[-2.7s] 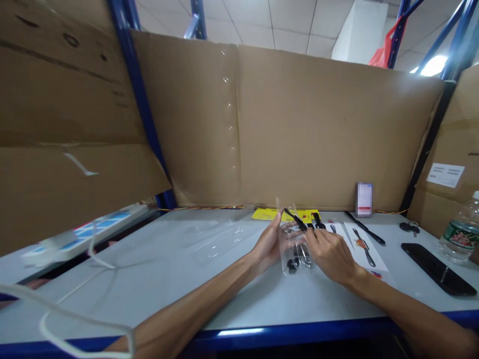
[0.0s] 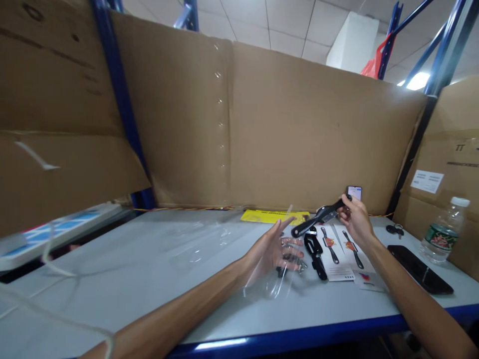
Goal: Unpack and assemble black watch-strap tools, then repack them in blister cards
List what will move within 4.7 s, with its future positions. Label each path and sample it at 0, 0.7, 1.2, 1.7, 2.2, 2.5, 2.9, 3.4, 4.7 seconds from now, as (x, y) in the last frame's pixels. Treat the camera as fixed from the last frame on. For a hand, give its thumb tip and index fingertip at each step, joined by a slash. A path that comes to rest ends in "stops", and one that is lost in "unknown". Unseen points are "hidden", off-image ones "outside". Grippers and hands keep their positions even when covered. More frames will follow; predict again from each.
black two-handled spokeshave tool: (322, 215) (289, 256) (265, 231) (262, 228) (280, 252) (285, 262) (282, 256) (273, 238) (327, 213)
clear plastic blister shell: (274, 261) (276, 264) (261, 235) (261, 231) (272, 256) (277, 274) (273, 265) (271, 246) (323, 206)
white and yellow backing card: (333, 251) (333, 251) (333, 251) (337, 242) (344, 221) (344, 219) (346, 212) (343, 244) (337, 240)
left hand: (284, 219)/(295, 217) (293, 230)/(304, 231) (255, 212)/(266, 209) (251, 212)/(267, 212) (288, 235)/(294, 238) (293, 251)/(300, 242) (289, 243)/(296, 236) (275, 229)/(281, 225) (289, 229)/(290, 215)
right hand: (341, 194)/(344, 201) (304, 223)/(305, 218) (327, 240)/(333, 238) (327, 229)/(330, 232) (338, 205)/(337, 209) (341, 204)/(341, 207) (346, 199)/(344, 200) (311, 217)/(312, 225) (325, 209)/(334, 216)

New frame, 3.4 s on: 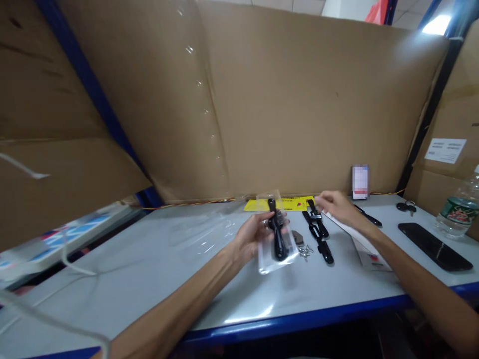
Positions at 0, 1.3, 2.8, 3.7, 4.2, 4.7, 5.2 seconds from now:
black two-handled spokeshave tool: (276, 225) (330, 195) (299, 217) stops
clear plastic blister shell: (275, 233) (325, 189) (302, 209) (301, 212) (303, 214) (301, 218) (299, 221)
white and yellow backing card: (347, 228) (332, 227) stops
left hand: (277, 216)/(283, 212) (288, 216)/(290, 201) (294, 218)/(292, 236) (290, 221)/(292, 242) (291, 220)/(291, 240) (285, 209)/(299, 214) (287, 217)/(293, 222)
right hand: (314, 202)/(316, 210) (327, 192)/(338, 198) (300, 220)/(309, 230) (298, 224)/(308, 234) (298, 225)/(307, 233) unknown

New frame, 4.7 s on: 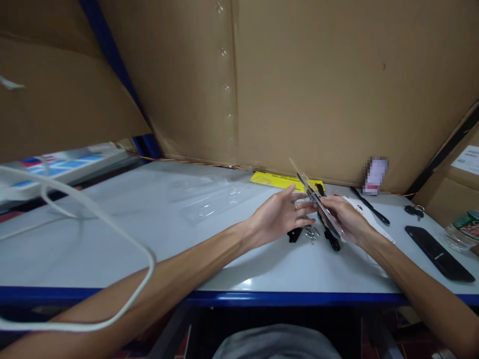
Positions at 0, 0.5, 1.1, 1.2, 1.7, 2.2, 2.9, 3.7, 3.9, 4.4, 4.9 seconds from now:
black two-handled spokeshave tool: (316, 202) (314, 201) (311, 200) (311, 199) (312, 199) (348, 177) (346, 181) (304, 208) (306, 204) (307, 201) (320, 200)
clear plastic blister shell: (318, 201) (313, 204) (311, 204) (311, 204) (312, 203) (344, 175) (344, 177) (304, 208) (306, 206) (307, 203) (318, 197)
left hand: (303, 188)/(317, 196) (302, 197)/(308, 204) (306, 198)/(308, 206) (305, 198)/(307, 205) (305, 199)/(306, 205) (313, 223)/(317, 201) (310, 224)/(316, 193) (295, 189)/(316, 196) (294, 191)/(310, 195) (297, 196)/(310, 202) (295, 190)/(310, 195)

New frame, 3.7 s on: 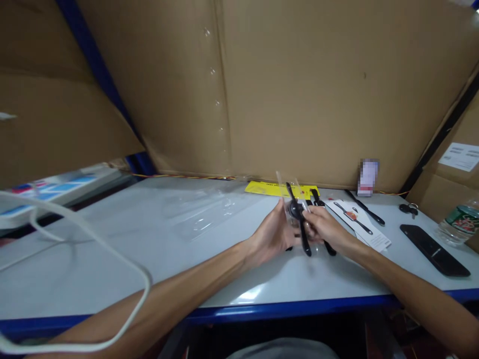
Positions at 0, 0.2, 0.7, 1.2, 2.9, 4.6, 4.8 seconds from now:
black two-handled spokeshave tool: (298, 214) (300, 211) (301, 208) (314, 205) (282, 205) (291, 218) (290, 219)
clear plastic blister shell: (298, 214) (300, 213) (301, 210) (312, 202) (279, 211) (287, 224) (287, 224)
white and yellow backing card: (357, 222) (357, 222) (357, 222) (357, 222) hidden (367, 172) (367, 173)
left hand: (288, 196)/(309, 201) (288, 198)/(304, 201) (291, 203)/(304, 209) (288, 198)/(304, 201) (271, 194)/(286, 195) (288, 201)/(299, 206) (288, 200)/(300, 206)
right hand: (300, 209)/(306, 218) (300, 209)/(306, 216) (302, 208)/(308, 214) (314, 204)/(320, 211) unknown

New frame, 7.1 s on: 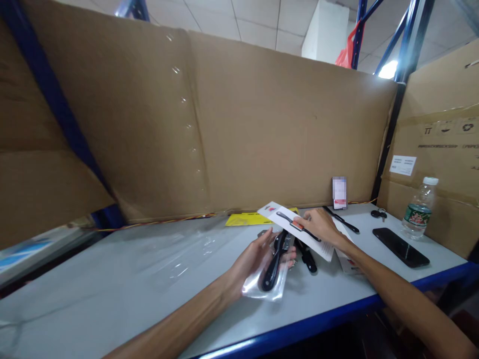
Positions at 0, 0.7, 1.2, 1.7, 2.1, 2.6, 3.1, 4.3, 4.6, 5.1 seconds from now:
black two-handled spokeshave tool: (276, 257) (276, 257) (287, 259) (289, 263) (289, 266) (290, 264) (290, 265) (282, 268) (282, 266) (287, 258)
clear plastic blister shell: (270, 265) (270, 264) (279, 267) (281, 271) (279, 272) (281, 272) (280, 273) (274, 275) (274, 275) (281, 267)
white and yellow backing card: (296, 227) (284, 229) (335, 191) (330, 191) (329, 192) (328, 193) (326, 194) (312, 211) (311, 210) (348, 189)
left hand: (277, 229)/(288, 234) (276, 229)/(289, 234) (282, 233)/(297, 242) (285, 235)/(299, 246) (285, 234)/(300, 245) (284, 235)/(300, 246) (285, 236)/(302, 249) (281, 231)/(301, 241) (283, 231)/(300, 244) (284, 233)/(296, 241)
right hand: (294, 217)/(305, 226) (283, 239)/(290, 234) (344, 178)/(328, 180) (331, 187)/(330, 187) (330, 188)/(328, 187) (330, 188)/(329, 186) (327, 188)/(326, 188) (318, 195)/(314, 195) (311, 204)/(303, 208) (358, 172)/(338, 181)

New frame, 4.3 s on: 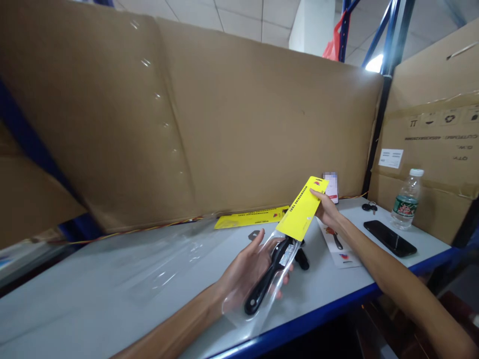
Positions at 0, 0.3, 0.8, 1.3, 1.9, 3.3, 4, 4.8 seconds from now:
black two-handled spokeshave tool: (272, 268) (273, 267) (278, 258) (280, 262) stops
clear plastic blister shell: (263, 276) (264, 276) (271, 267) (271, 271) stops
white and yellow backing card: (303, 208) (302, 207) (338, 184) (322, 191) (319, 190) (318, 190) (321, 186) (319, 189)
right hand: (309, 192)/(305, 192) (301, 201)/(294, 205) (347, 167)/(328, 176) (324, 184)/(323, 184) (324, 181)/(329, 182) stops

